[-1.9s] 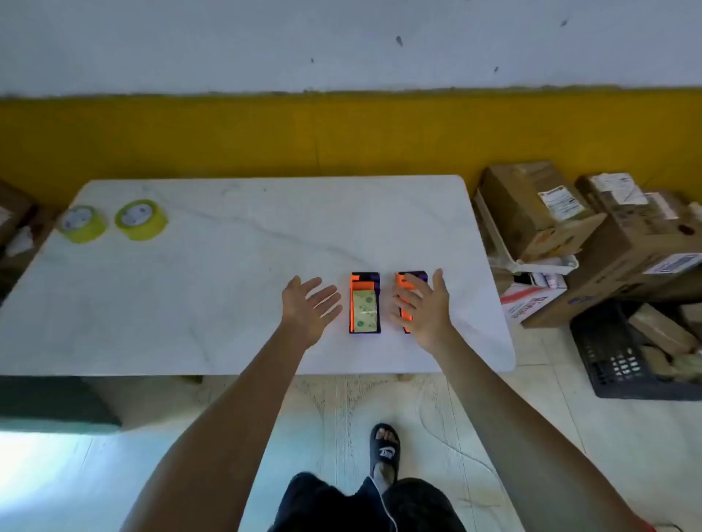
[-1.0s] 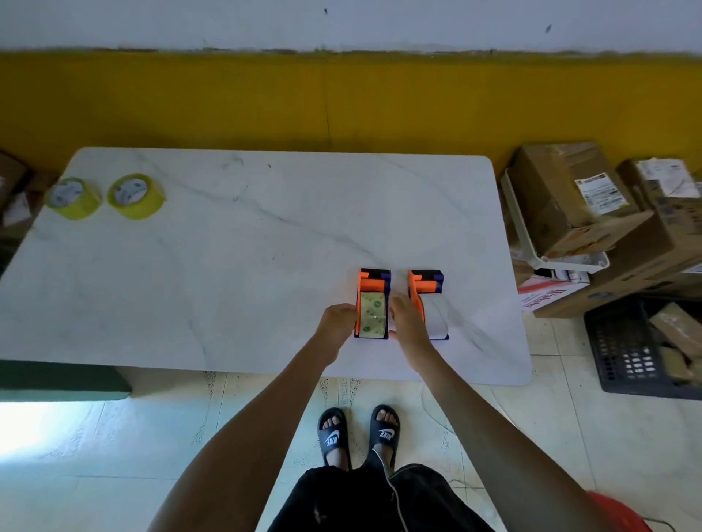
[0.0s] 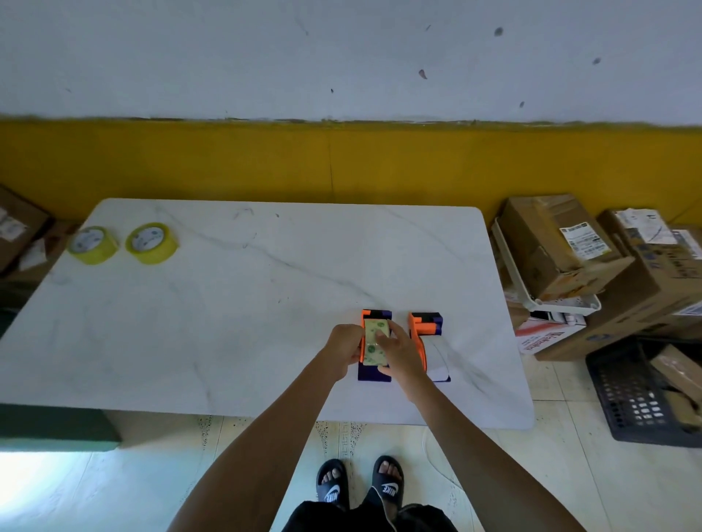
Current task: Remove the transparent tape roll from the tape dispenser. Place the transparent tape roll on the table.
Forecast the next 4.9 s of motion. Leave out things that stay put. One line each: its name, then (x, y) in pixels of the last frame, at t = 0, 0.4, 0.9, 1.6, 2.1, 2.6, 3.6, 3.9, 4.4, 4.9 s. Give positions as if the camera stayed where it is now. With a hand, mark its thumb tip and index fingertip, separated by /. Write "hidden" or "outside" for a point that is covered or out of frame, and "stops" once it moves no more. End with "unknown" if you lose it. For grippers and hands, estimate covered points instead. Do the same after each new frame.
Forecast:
transparent tape roll with green print: (376, 341) (404, 326) (409, 323) (370, 293) (278, 299) (160, 305) (178, 261) (186, 254) (188, 243) (200, 243)
left hand: (361, 340)/(373, 339) (365, 336)/(369, 338) (357, 362)/(361, 362) (334, 300)/(339, 302) (261, 305)/(265, 303) (132, 310)/(138, 305) (159, 256)/(163, 254) (170, 248)/(171, 244) (175, 242)/(172, 237) (197, 252)/(206, 244)
right hand: (378, 332)/(378, 323) (414, 319)/(413, 311) (416, 317)/(417, 309) (377, 288)/(371, 300) (277, 296)/(284, 315) (147, 302)/(144, 317) (172, 248)/(170, 257) (180, 239)/(180, 249) (190, 234)/(189, 235) (225, 236)/(236, 244)

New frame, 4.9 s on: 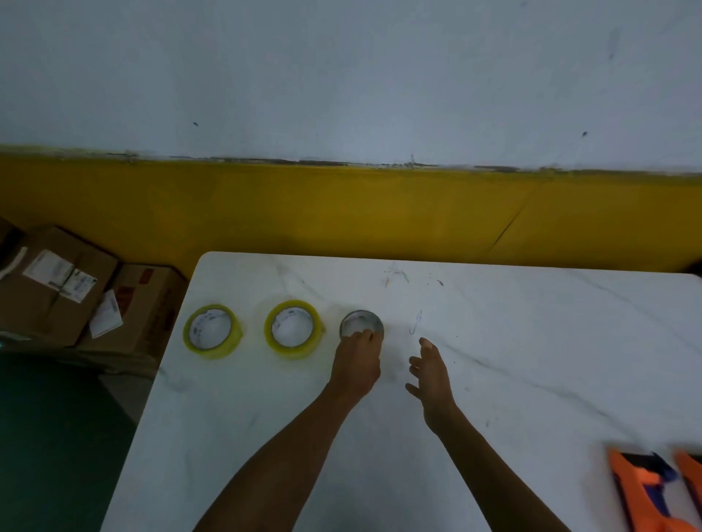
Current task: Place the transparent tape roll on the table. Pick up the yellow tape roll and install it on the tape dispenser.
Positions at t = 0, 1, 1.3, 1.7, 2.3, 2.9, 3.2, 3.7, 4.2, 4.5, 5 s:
yellow tape roll: (294, 328) (294, 315) (334, 304) (353, 301) (383, 334) (617, 463) outside outside outside outside outside
left hand: (371, 352)/(375, 337) (305, 323)/(299, 326) (325, 294)/(323, 320) (340, 292)/(346, 308) (374, 322)/(376, 334) (638, 461)/(634, 486) outside outside outside outside outside/(660, 519)
right hand: (426, 342)/(422, 340) (424, 338)/(411, 346) (385, 304)/(376, 313) (353, 293)/(355, 324) (390, 337)/(391, 358) (661, 481)/(649, 500) outside outside outside outside outside

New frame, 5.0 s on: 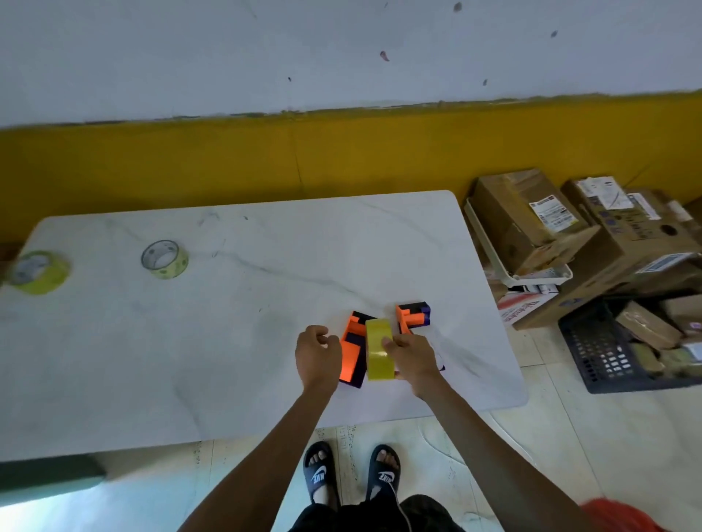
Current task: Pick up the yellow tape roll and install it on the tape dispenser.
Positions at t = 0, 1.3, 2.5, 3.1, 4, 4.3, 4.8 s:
yellow tape roll: (380, 349) (354, 354) (353, 352) (347, 341) (340, 356) (339, 355) (313, 353)
orange and blue tape dispenser: (353, 349) (357, 345) (353, 343) (351, 335) (346, 348) (347, 345) (329, 330)
left hand: (330, 340)/(328, 331) (351, 351)/(343, 368) (343, 322)/(332, 357) (355, 329)/(340, 347) (354, 366)/(329, 368) (352, 374)/(333, 369) (329, 376)/(315, 366)
right hand: (383, 340)/(390, 361) (369, 335)/(377, 361) (356, 323)/(367, 330) (356, 315)/(361, 314) (370, 273)/(369, 276) (378, 281)/(374, 286) (351, 313)/(344, 313)

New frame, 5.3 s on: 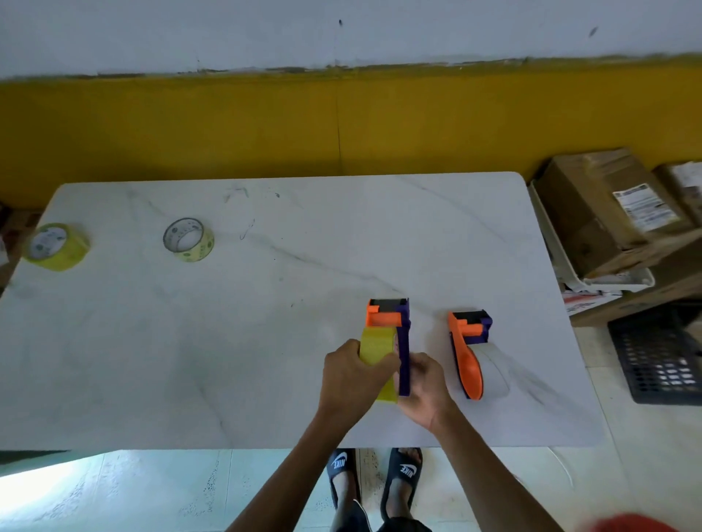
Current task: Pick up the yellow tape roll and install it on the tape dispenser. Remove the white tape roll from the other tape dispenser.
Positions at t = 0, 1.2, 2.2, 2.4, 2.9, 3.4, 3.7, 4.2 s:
white tape roll: (490, 371) (490, 371) (490, 371) (494, 375) (494, 360) (541, 365) (507, 321) (266, 339)
left hand: (391, 355)/(377, 366) (401, 350)/(379, 362) (468, 382)/(479, 387) (476, 382)/(484, 380) (485, 345)/(489, 348) (475, 365)/(476, 368) (453, 330)/(466, 337) (235, 345)/(242, 361)
right hand: (398, 352)/(378, 354) (475, 367)/(468, 388) (527, 368)/(517, 381) (525, 359)/(519, 376) (510, 350)/(506, 360) (563, 353)/(559, 366) (536, 315)/(534, 330) (260, 330)/(262, 352)

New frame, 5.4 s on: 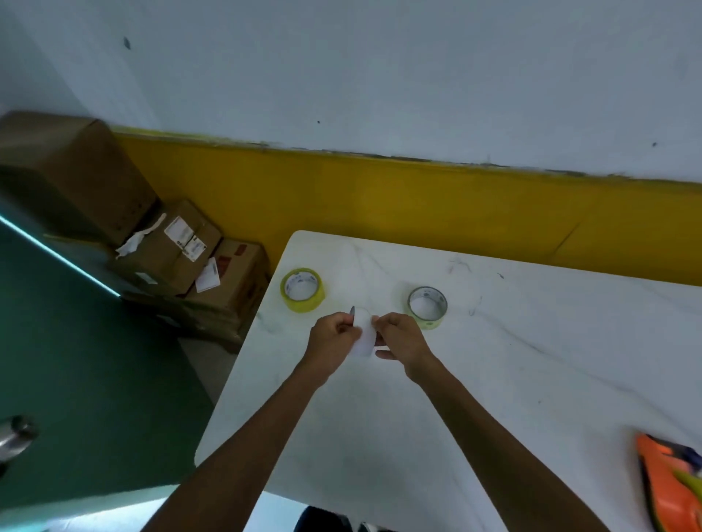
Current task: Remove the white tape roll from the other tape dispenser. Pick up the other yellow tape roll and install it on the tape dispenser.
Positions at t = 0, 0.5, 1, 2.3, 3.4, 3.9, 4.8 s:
white tape roll: (363, 332) (364, 295) stops
yellow tape roll: (303, 290) (303, 290) (303, 290) (358, 272) outside outside outside
left hand: (356, 329)/(362, 330) (367, 307)/(370, 309) (329, 300)/(325, 289) (347, 269)/(352, 266) outside outside outside
right hand: (376, 317)/(371, 328) (399, 310)/(393, 318) (386, 301)/(382, 306) (366, 273)/(360, 280) outside outside outside

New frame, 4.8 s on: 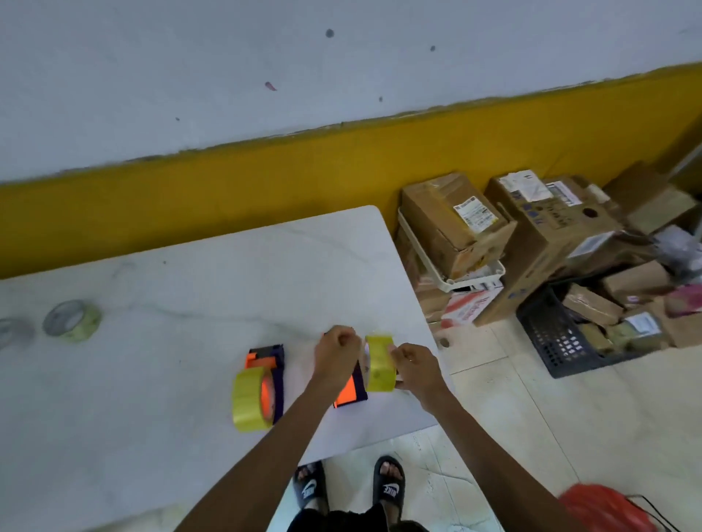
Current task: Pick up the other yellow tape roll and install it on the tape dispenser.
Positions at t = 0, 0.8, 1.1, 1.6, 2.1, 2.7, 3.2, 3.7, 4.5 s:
yellow tape roll: (380, 363) (355, 372) (340, 382) (342, 381) (341, 384) (329, 386) (324, 397) (316, 404) (316, 374)
orange and blue tape dispenser: (349, 384) (346, 367) (344, 366) (343, 369) (344, 372) (338, 378) (339, 388) (338, 391) (325, 367)
left hand: (354, 343)/(362, 341) (326, 372)/(336, 372) (334, 375)/(339, 379) (330, 368)/(331, 383) (308, 355)/(325, 369) (347, 395)/(319, 388) (344, 410)/(317, 404) (330, 426)/(314, 410) (328, 352)/(317, 373)
right hand: (390, 347)/(402, 369) (359, 352)/(376, 378) (343, 364)/(361, 384) (330, 350)/(337, 354) (339, 354)/(348, 363) (329, 351)/(347, 359) (365, 317)/(362, 315) (366, 326)/(363, 329) (342, 342)/(313, 373)

